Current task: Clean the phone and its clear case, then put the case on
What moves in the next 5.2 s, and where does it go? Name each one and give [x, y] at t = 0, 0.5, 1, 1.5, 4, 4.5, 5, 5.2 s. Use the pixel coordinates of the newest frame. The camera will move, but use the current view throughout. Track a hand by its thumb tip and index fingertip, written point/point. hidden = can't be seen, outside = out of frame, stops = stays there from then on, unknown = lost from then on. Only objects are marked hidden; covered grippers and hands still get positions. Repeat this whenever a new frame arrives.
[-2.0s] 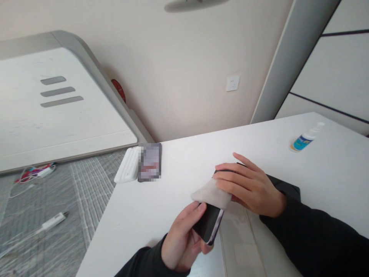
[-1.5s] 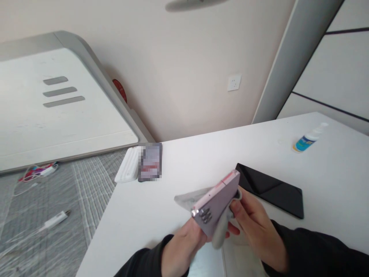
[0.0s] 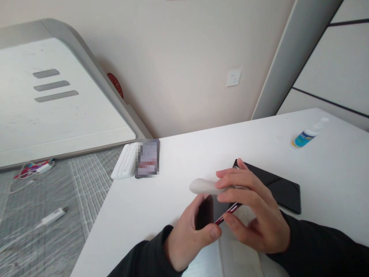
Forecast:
lilac smartphone: [219, 206] [220, 201] [220, 202] [220, 202] hidden hidden hidden [215, 236]
light grey cleaning cloth: [216, 189] [221, 188] [224, 182] [230, 188] [205, 199] [187, 212] [211, 181] [214, 181]
left hand: [219, 225]/[223, 196] [224, 219]/[220, 196] [228, 223]/[218, 201] [231, 226]/[219, 204] unknown
right hand: [225, 209]/[220, 198] [224, 203]/[221, 177] [218, 209]/[223, 180] [221, 208]/[226, 191] outside/[189, 201] outside/[179, 225] outside/[198, 194] [221, 271]/[203, 185]

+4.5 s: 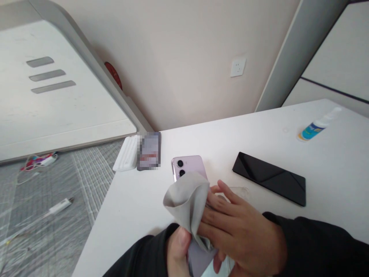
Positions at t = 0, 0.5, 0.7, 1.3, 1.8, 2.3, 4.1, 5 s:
lilac smartphone: hidden hidden [219, 227] [217, 226] [215, 228] [216, 232] [207, 214] [196, 175]
light grey cleaning cloth: [189, 203] [214, 173] [217, 172] [228, 175] [227, 183] [232, 192] [213, 159] [239, 162]
right hand: outside/[181, 216] outside/[200, 185] [225, 262]/[206, 177] [231, 176]/[220, 170] [223, 197]/[221, 181] [222, 214]/[224, 188] [227, 181]/[212, 157] [237, 152]/[237, 159]

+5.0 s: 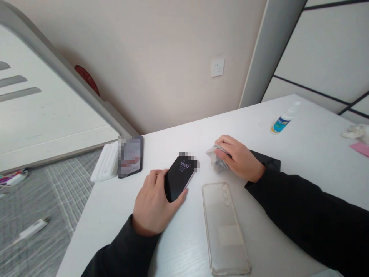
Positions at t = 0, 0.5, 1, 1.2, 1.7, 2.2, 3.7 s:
light grey cleaning cloth: [218, 159] [222, 183] [217, 183] [211, 182] [206, 195] [201, 197] [211, 192]
clear phone case: [224, 226] [224, 226] [216, 211] [210, 204] [210, 201] [207, 203] [209, 194]
left hand: [184, 187]/[171, 172] [187, 187]/[168, 163] [238, 251]/[239, 247] [224, 234]/[228, 228] [219, 227]/[215, 240] [219, 226]/[214, 242] [215, 216]/[207, 230]
right hand: [215, 150]/[217, 156] [211, 180]/[221, 185] [210, 186]/[214, 185] [211, 196]/[209, 199] [209, 198]/[203, 202] [215, 205]/[201, 210] [223, 185]/[223, 198]

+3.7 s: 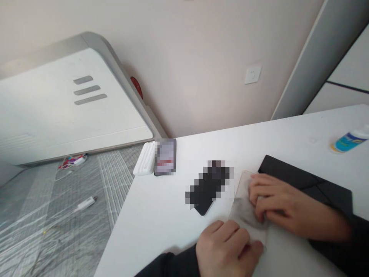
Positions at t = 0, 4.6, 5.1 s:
light grey cleaning cloth: [249, 209] [243, 218] [249, 179]
right hand: [265, 204]/[264, 220] [255, 205]/[248, 214] [257, 197]/[247, 205]

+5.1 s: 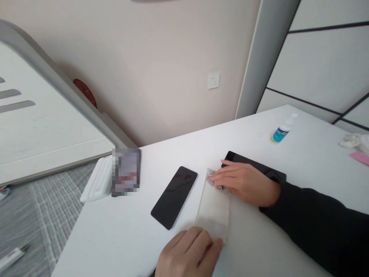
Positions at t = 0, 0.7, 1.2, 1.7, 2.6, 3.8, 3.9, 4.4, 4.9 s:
lilac smartphone: [174, 197] [174, 197] [174, 197] [174, 197] [199, 237] [212, 234] [207, 232] [208, 231] [210, 227]
light grey cleaning cloth: [214, 180] [214, 189] [209, 204] [234, 173] [236, 187] [233, 194] [234, 189] [237, 203] [237, 201]
clear phone case: hidden [215, 206] [214, 203] [212, 228] [212, 228] [212, 228] [211, 235] [210, 233] [213, 231]
right hand: [222, 197]/[214, 207] [221, 204]/[211, 206] [222, 204]/[210, 210] [238, 167]/[226, 166] [231, 213]/[214, 181] [237, 229]/[211, 187] [238, 232]/[210, 186] [238, 237]/[216, 195] [237, 234]/[215, 195]

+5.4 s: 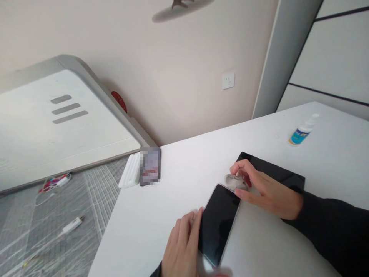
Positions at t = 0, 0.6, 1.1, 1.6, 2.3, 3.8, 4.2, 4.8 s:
lilac smartphone: [219, 224] [210, 223] [214, 219] [214, 220] [216, 218] hidden hidden [215, 216]
light grey cleaning cloth: [236, 182] [217, 192] [208, 214] [208, 209] [206, 223] [212, 203] [218, 189] [206, 230]
left hand: [225, 276]/[201, 209] [231, 273]/[192, 207] [234, 268]/[194, 206] [228, 266]/[191, 204] [217, 246]/[188, 202] unknown
right hand: [233, 191]/[232, 178] [219, 201]/[213, 203] [213, 220]/[209, 219] [211, 217]/[208, 218] [212, 216]/[208, 218] [211, 214]/[211, 214] [212, 207]/[212, 204] [209, 220]/[209, 222]

